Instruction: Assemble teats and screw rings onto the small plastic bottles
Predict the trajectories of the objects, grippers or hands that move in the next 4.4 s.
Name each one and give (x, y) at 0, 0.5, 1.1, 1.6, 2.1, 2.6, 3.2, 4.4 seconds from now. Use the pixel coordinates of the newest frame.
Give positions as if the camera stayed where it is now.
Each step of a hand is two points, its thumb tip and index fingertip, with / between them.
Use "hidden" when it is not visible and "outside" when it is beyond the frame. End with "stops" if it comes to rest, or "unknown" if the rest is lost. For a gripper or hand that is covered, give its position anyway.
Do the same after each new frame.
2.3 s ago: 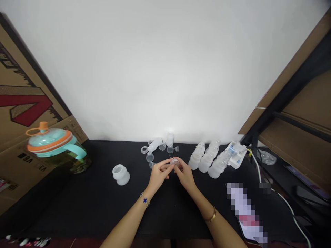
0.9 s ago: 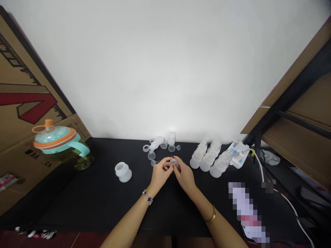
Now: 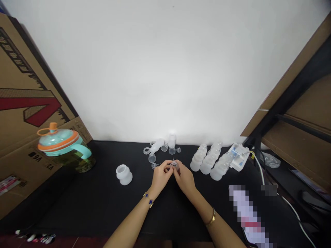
left hand: (174, 167)/(174, 164) (174, 164)/(175, 162) (174, 164)/(175, 162) (171, 160)/(172, 162) (171, 162)/(172, 163) stops
right hand: (175, 167)/(173, 163) (175, 165)/(173, 163) (176, 163)/(173, 162) (177, 162)/(174, 163) (175, 164)/(174, 160) (170, 170)/(168, 165) stops

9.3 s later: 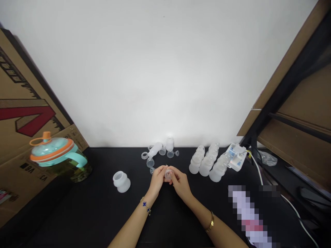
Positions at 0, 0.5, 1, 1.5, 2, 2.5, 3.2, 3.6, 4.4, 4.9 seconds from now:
clear teat with translucent screw ring: (169, 174) (168, 174) (168, 175) (168, 174) (168, 174) (168, 174) (168, 174) (168, 174) (169, 173) (174, 167)
left hand: (170, 166)/(168, 173) (170, 166)/(169, 173) (169, 166)/(169, 172) (170, 165)/(169, 172) (169, 165)/(169, 173) (169, 165)/(169, 172) (169, 165)/(169, 172) (169, 165)/(169, 172) (168, 164)/(170, 171) (172, 167)/(172, 163)
right hand: (170, 171)/(165, 169) (170, 171)/(165, 168) (170, 172)/(165, 168) (170, 172)/(165, 168) (170, 173)/(165, 169) (170, 173)/(165, 169) (170, 171)/(165, 168) (170, 171)/(164, 169) (170, 171)/(166, 169) (176, 166)/(175, 163)

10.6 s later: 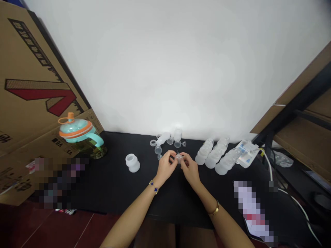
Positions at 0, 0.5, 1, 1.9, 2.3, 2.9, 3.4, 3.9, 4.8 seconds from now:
left hand: (177, 158)/(177, 156) (177, 159)/(177, 158) (177, 159)/(177, 159) (177, 160)/(177, 158) (177, 160)/(178, 157) (178, 158)/(178, 158) (176, 159)/(176, 158) (172, 160)/(171, 160) (176, 158)/(175, 155)
right hand: (180, 158)/(179, 155) (180, 158)/(179, 157) (181, 158)/(178, 158) (180, 160)/(178, 156) (181, 159)/(178, 156) (181, 159)/(178, 158) (179, 160)/(177, 157) (177, 165)/(173, 158) (180, 157)/(181, 150)

